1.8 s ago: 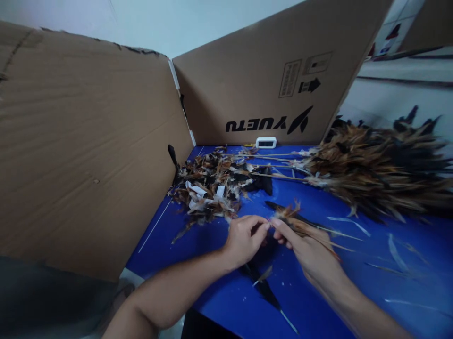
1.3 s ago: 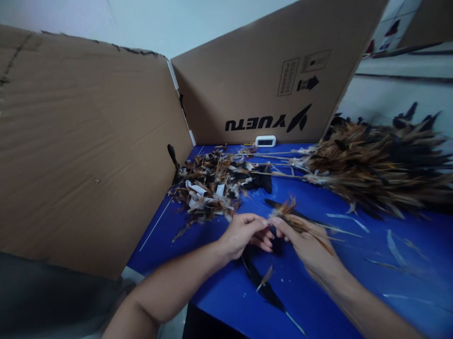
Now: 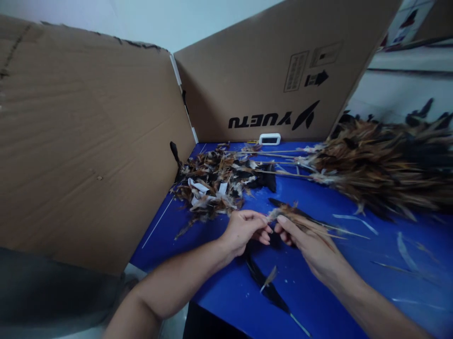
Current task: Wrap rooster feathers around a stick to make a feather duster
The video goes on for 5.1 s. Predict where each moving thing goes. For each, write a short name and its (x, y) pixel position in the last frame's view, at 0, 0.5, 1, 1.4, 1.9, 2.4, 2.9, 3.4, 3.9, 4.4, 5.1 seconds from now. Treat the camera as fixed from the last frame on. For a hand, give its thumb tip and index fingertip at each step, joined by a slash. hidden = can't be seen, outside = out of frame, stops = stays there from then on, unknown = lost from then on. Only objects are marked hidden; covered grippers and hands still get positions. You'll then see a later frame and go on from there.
small bunch of brown feathers: (289, 216) (288, 217) (286, 227) (289, 229) (284, 230) (285, 229) (287, 235) (289, 242) (297, 245) (285, 231) (295, 241)
left hand: (273, 219)/(269, 221) (273, 218)/(269, 222) (272, 225)/(277, 229) (272, 226)/(278, 229) (273, 227)/(280, 230) (269, 214)/(274, 221) (281, 228)/(277, 228) (280, 230)/(276, 230) (278, 223)/(277, 226) (278, 219)/(275, 223) (283, 225)/(279, 229)
right hand: (277, 216)/(277, 226) (293, 217)/(288, 207) (279, 224)/(273, 220) (279, 228)/(272, 214) (278, 226)/(272, 229) (281, 227)/(276, 232) (278, 230)/(283, 244) (278, 234)/(290, 250) (279, 229)/(285, 242) (279, 225)/(280, 223) (286, 224)/(282, 228)

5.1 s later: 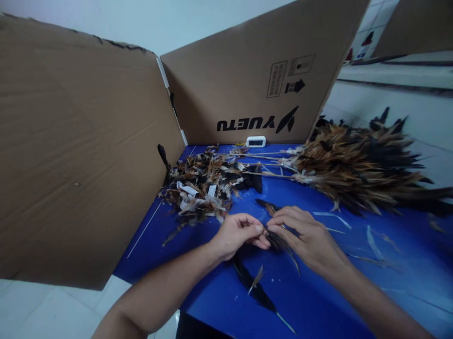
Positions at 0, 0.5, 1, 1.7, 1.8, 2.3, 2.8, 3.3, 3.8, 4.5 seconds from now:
small bunch of brown feathers: (279, 241) (280, 244) (279, 248) (279, 251) (279, 251) (269, 245) (272, 243) (269, 237) (264, 235) (272, 237)
left hand: (267, 226)/(264, 230) (268, 233)/(266, 234) (268, 234)/(264, 231) (272, 242)/(266, 237) (271, 241)/(266, 237) (273, 235)/(262, 232) (271, 232)/(262, 227) (269, 228)/(257, 225) stops
right hand: (271, 224)/(267, 229) (269, 225)/(268, 234) (266, 227)/(266, 232) (266, 231)/(268, 239) (265, 230)/(268, 239) (263, 227)/(261, 235) (264, 225)/(264, 234) (265, 221)/(265, 231) (262, 226)/(262, 235) (271, 218)/(262, 215)

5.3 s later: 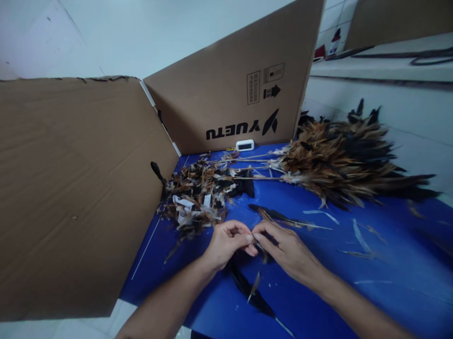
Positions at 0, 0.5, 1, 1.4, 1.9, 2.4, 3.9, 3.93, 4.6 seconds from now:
small bunch of brown feathers: (261, 247) (254, 240) (254, 234) (258, 236) (263, 241) (260, 246) (263, 250) (263, 250) (262, 241)
left hand: (254, 236)/(250, 235) (254, 234)/(248, 235) (251, 239)/(245, 236) (251, 237)/(244, 229) (248, 233)/(244, 230) (246, 235)/(249, 233) (249, 239)/(249, 237) (249, 239)/(249, 237) (243, 231)/(236, 226)
right hand: (256, 233)/(254, 240) (257, 235)/(255, 242) (253, 242)/(249, 240) (259, 237)/(250, 228) (256, 237)/(251, 238) (256, 228)/(251, 230) (251, 231)/(255, 239) (251, 231)/(255, 239) (255, 229)/(259, 237)

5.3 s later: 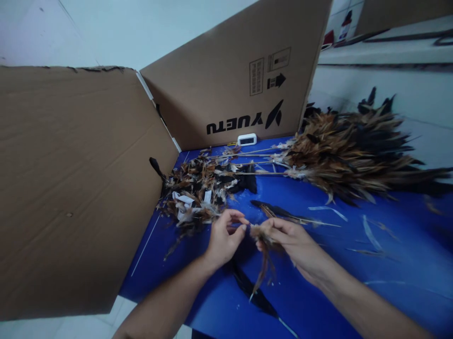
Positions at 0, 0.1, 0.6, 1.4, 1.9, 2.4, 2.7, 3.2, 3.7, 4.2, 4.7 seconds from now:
small bunch of brown feathers: (267, 239) (270, 241) (262, 223) (238, 202) (172, 207) (151, 233) stops
pile of loose feathers with white scraps: (200, 191) (200, 191) (200, 191) (200, 191) (200, 191) (200, 191) (198, 194) (207, 191) (215, 192) (224, 199) (225, 200)
left hand: (246, 226)/(244, 218) (247, 230)/(252, 218) (247, 226)/(252, 231) (234, 210)/(233, 214) (168, 210)/(168, 210) (170, 254)/(165, 241) (202, 234)/(188, 213) (190, 194)/(182, 185) (204, 192)/(201, 186) (204, 201)/(209, 198) (220, 220)/(223, 212)
right hand: (258, 223)/(261, 233) (259, 224)/(260, 233) (264, 218)/(262, 227) (262, 225)/(258, 227) (262, 229)/(257, 229) (260, 231)/(257, 230) (259, 233)/(256, 231) (260, 232)/(256, 233) (260, 232)/(257, 233) (271, 222)/(264, 219) (275, 215)/(272, 211)

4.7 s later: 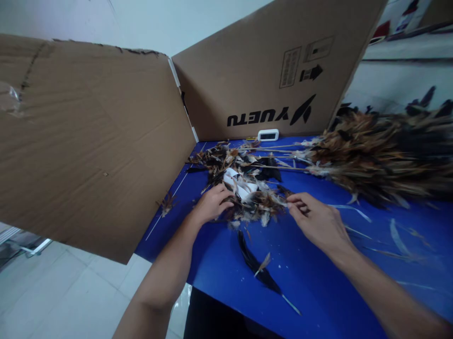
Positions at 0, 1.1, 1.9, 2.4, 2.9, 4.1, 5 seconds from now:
small tuft of brown feathers: hidden (262, 215) (263, 217) (257, 201) (262, 211) (257, 200) (264, 201)
left hand: (233, 203)/(237, 197) (258, 219)/(259, 223) (260, 220)/(261, 223) (247, 201)/(247, 205) (263, 219)/(262, 219) (248, 199)/(247, 202) (254, 206)/(254, 209)
right hand: (291, 205)/(287, 201) (268, 215)/(260, 217) (270, 214)/(266, 217) (278, 207)/(274, 211) (269, 214)/(264, 217) (280, 205)/(278, 207) (282, 210)/(274, 208)

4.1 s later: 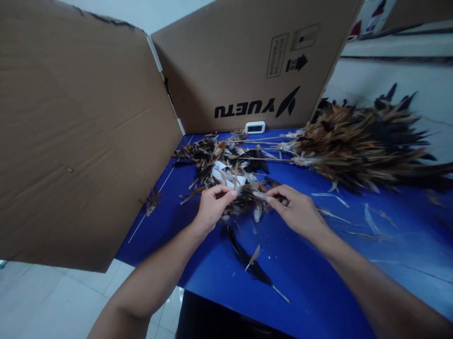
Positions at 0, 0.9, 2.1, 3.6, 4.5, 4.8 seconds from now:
small tuft of brown feathers: (246, 193) (253, 193) (260, 201) (251, 192) (258, 197) (258, 198)
single small brown feather: (253, 257) (253, 257) (253, 257) (251, 246) (265, 207) (263, 209)
left hand: (238, 192)/(237, 195) (244, 200)/(244, 202) (252, 208)/(251, 209) (243, 197)/(244, 202) (252, 205)/(248, 208) (254, 205)/(249, 208)
right hand: (268, 197)/(266, 199) (271, 201)/(263, 199) (258, 203)/(255, 202) (264, 240)/(266, 249) (275, 207)/(272, 215) (273, 209)/(270, 218)

